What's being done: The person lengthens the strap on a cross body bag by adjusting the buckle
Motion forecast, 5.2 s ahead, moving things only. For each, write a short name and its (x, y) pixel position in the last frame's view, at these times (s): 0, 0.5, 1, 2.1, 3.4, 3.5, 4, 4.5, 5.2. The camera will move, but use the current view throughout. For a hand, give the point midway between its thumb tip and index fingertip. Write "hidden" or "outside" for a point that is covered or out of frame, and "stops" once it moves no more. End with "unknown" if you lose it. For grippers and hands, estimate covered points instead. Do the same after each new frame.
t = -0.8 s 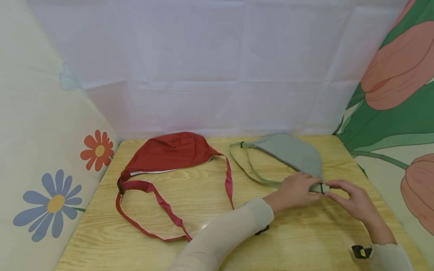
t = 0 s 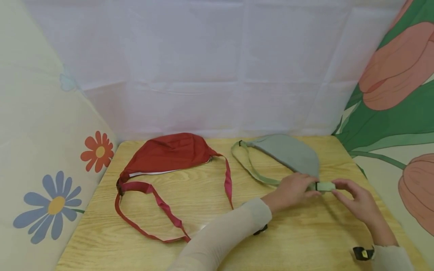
left hand: (304, 188) (302, 188) (299, 186) (296, 186) (293, 188) (293, 187) (291, 186) stops
right hand: (316, 186) (308, 187) (316, 185) (313, 186) (313, 190) (315, 190) (317, 190) (301, 188) (302, 189)

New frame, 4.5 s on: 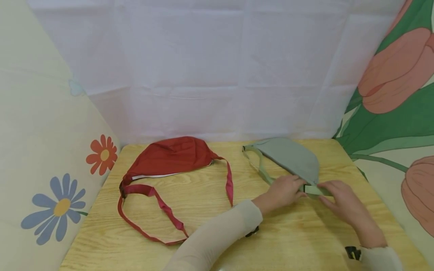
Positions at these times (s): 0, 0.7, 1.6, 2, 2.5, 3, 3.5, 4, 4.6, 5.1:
right hand: (302, 191) (303, 191) (314, 194) (301, 190) (294, 190) (299, 191) (299, 197) (295, 200) (301, 193) (294, 191)

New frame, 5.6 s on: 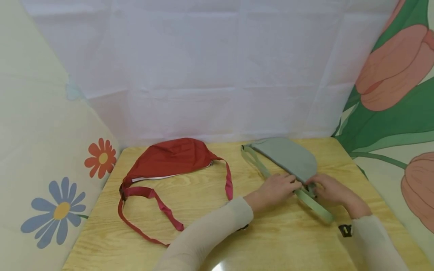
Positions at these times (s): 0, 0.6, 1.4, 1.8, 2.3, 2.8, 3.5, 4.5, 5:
left hand: (282, 189) (281, 194) (274, 196) (273, 195) (274, 193) (272, 193) (270, 189) (262, 189) (259, 189)
right hand: (294, 187) (290, 182) (295, 179) (292, 179) (288, 191) (290, 189) (302, 186) (321, 180) (325, 176)

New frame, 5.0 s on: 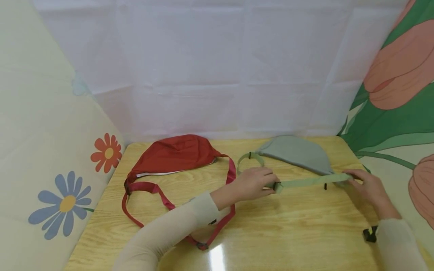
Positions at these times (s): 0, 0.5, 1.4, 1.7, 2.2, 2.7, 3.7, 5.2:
left hand: (262, 187) (260, 185) (266, 181) (265, 180) (263, 179) (260, 182) (259, 197) (246, 220)
right hand: (330, 175) (329, 175) (287, 176) (276, 178) (277, 183) (287, 183) (290, 195) (282, 219)

